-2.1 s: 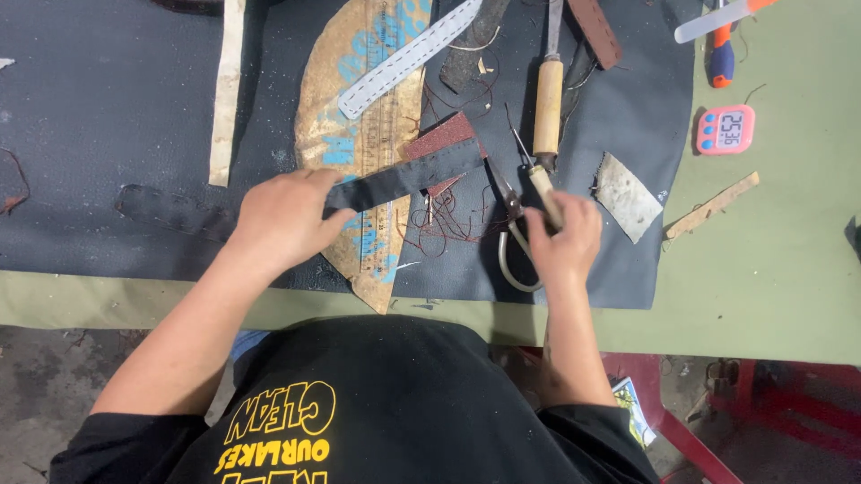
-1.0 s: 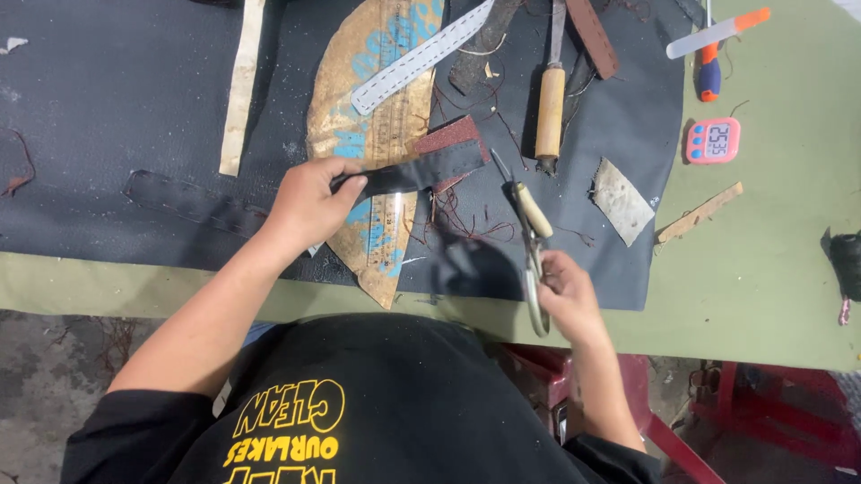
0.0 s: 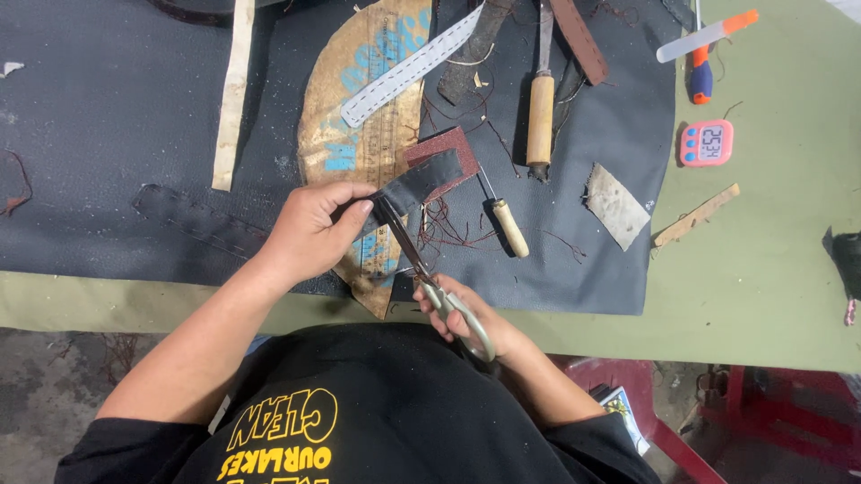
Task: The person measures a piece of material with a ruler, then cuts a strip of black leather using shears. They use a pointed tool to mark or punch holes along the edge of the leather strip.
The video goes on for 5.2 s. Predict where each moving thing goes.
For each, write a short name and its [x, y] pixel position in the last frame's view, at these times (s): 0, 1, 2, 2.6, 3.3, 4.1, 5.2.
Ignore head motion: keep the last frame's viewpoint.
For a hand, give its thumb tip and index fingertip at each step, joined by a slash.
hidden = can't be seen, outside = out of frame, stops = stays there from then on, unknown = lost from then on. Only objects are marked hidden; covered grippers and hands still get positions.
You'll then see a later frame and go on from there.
black leather strip: [379, 206] [376, 227] [367, 189] [378, 198] [379, 213] [383, 224] [366, 206]
metal shears with pale green handles: [425, 276] [428, 279] [429, 279] [428, 278] [428, 283] [430, 287] [561, 182]
left hand: [364, 205]/[379, 195] [383, 223]/[400, 222] [365, 182]/[368, 197] [370, 187]/[372, 213] [384, 220]/[381, 237] [394, 231]/[390, 247] [351, 224]/[346, 195]
right hand: [455, 315]/[420, 300] [449, 321]/[419, 307] [463, 341]/[422, 309] [463, 340]/[422, 310] [456, 335]/[421, 313] [458, 346]/[418, 311] [549, 220]/[578, 201]

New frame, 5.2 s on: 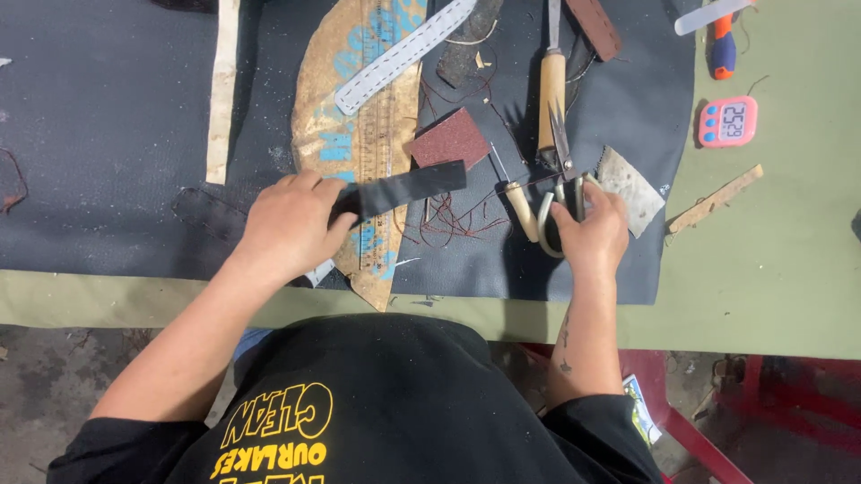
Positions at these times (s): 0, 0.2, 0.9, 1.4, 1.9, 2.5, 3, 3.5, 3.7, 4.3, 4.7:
black leather strip: [361, 200] [363, 199] [366, 193] [366, 180] [359, 182] [361, 185] [362, 182] [364, 176] [365, 189] [361, 203] [366, 212]
small awl with wooden handle: [515, 198] [515, 198] [587, 191] [498, 207] [411, 217] [406, 218] [405, 220] [405, 223] [409, 232] [420, 241] [413, 237]
left hand: [346, 220]/[339, 189] [355, 215]/[345, 192] [372, 198]/[370, 194] [355, 187]/[368, 181] [349, 190]/[368, 173] [362, 192]/[372, 176] [362, 194]/[372, 176] [360, 191]/[368, 189] [360, 201]/[373, 198] [367, 215]/[382, 192] [381, 222]/[390, 201]
right hand: [555, 209]/[585, 189] [534, 203]/[555, 185] [571, 198]/[575, 191] [498, 223]/[500, 187] [411, 234]/[411, 207] [411, 231]/[402, 209] [411, 229]/[404, 210] [412, 229]/[401, 213] [418, 239]/[405, 222] [421, 251]/[418, 226] [425, 245]/[411, 231]

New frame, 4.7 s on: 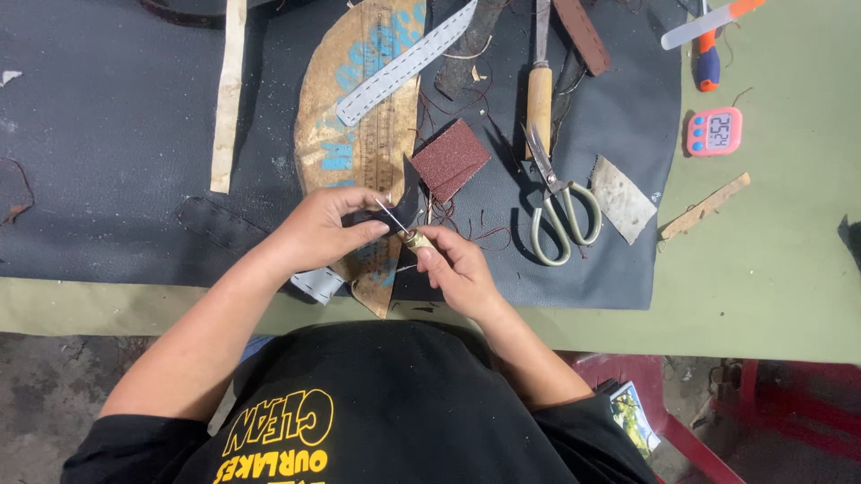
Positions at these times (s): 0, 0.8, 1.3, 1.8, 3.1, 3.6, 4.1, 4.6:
black leather strip: [369, 216] [369, 222] [367, 230] [374, 230] [370, 231] [373, 234] stops
small awl with wooden handle: [416, 239] [638, 194] [416, 227] [460, 223] [459, 221] [432, 228] [435, 233] [429, 244]
left hand: [384, 226]/[393, 205] [370, 233]/[376, 229] [380, 235]/[394, 221] [380, 237]/[392, 227] [382, 238]/[389, 224] [385, 239]/[400, 224] [392, 246]/[405, 226] [389, 245]/[402, 236]
right hand: [427, 248]/[412, 235] [636, 197]/[608, 201] [396, 242]/[409, 236] [426, 236]/[426, 239] [426, 228]/[429, 230] [404, 236]/[412, 228] [404, 237]/[410, 227] [406, 246]/[412, 248]

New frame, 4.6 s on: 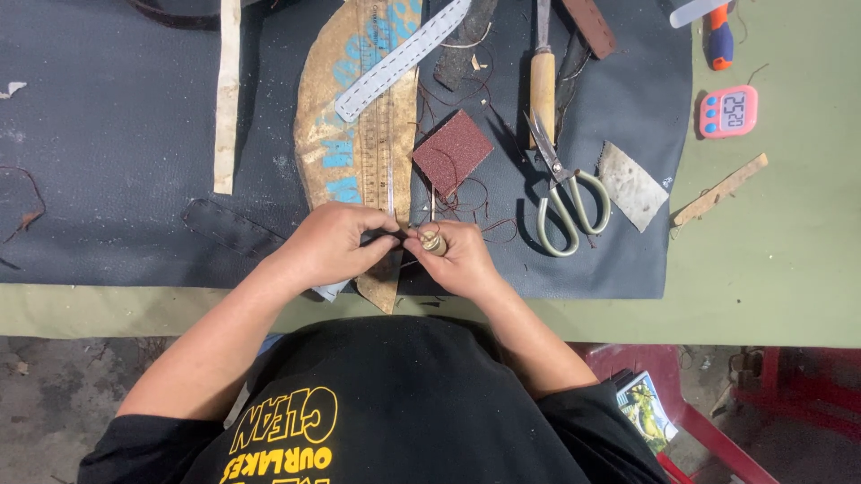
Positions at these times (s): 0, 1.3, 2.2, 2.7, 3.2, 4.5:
black leather strip: [377, 235] [352, 205] [348, 192] [344, 193] [344, 192] [375, 225]
small awl with wooden handle: [432, 238] [492, 204] [418, 246] [428, 242] [426, 242] [450, 219]
left hand: [390, 240]/[404, 230] [350, 216]/[366, 210] [348, 197]/[362, 190] [356, 200]/[359, 179] [359, 197]/[363, 177] [385, 216]/[395, 213]
right hand: [409, 240]/[414, 242] [468, 222]/[470, 201] [427, 259]/[415, 234] [437, 256]/[426, 230] [436, 255]/[424, 230] [416, 230]/[420, 213]

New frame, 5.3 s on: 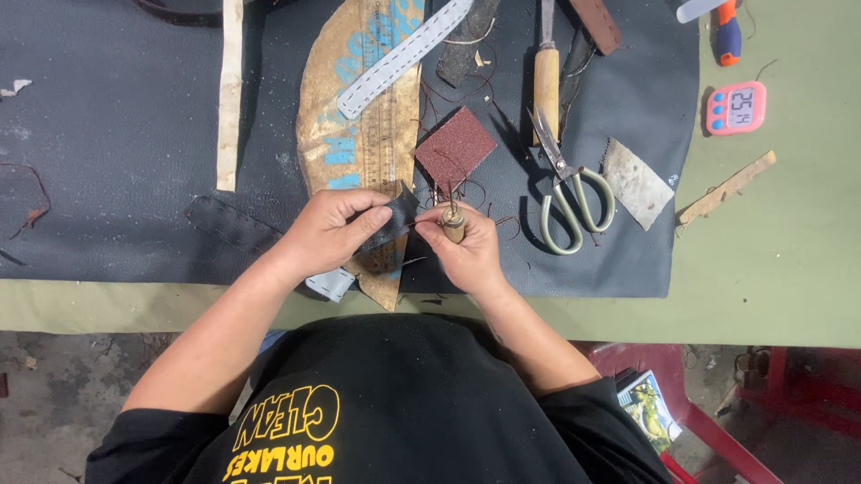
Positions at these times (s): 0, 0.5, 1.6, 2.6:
black leather strip: [379, 229] [380, 229] [359, 224] [347, 212]
small awl with wooden handle: [453, 222] [450, 229] [541, 187] [579, 183]
left hand: [385, 206]/[401, 212] [390, 208]/[401, 216] [358, 193]/[382, 221] [302, 231]/[301, 221]
right hand: [416, 224]/[419, 218] [416, 222]/[417, 223] [493, 197]/[517, 156] [549, 169]/[554, 174]

